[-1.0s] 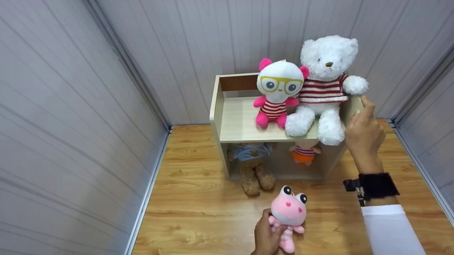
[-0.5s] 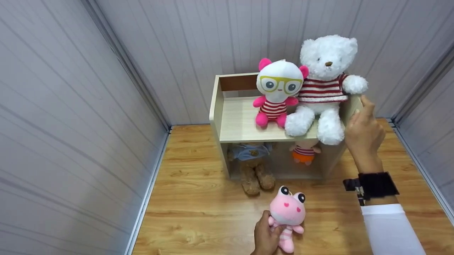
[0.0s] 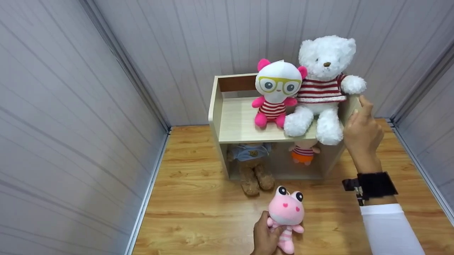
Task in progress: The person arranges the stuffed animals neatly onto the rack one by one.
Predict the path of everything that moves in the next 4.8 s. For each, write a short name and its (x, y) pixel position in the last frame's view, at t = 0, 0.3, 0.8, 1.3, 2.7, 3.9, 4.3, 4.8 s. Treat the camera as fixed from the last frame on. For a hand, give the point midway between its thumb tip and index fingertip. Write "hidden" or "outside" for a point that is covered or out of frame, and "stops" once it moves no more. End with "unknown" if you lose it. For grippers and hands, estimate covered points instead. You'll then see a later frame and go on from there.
pink plush frog: (286, 216) (283, 212) (274, 191) (259, 169) (242, 129) (238, 111) (233, 106) (234, 105)
left hand: (281, 220) (279, 214) (267, 190) (254, 171) (237, 137) (234, 117) (232, 119) (233, 122)

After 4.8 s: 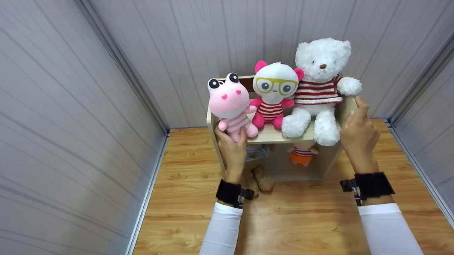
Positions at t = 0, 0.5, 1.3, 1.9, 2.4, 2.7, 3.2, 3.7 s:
left hand: (231, 123) (233, 122) (230, 123) (231, 123) (231, 129) (232, 138) (238, 152) (256, 163)

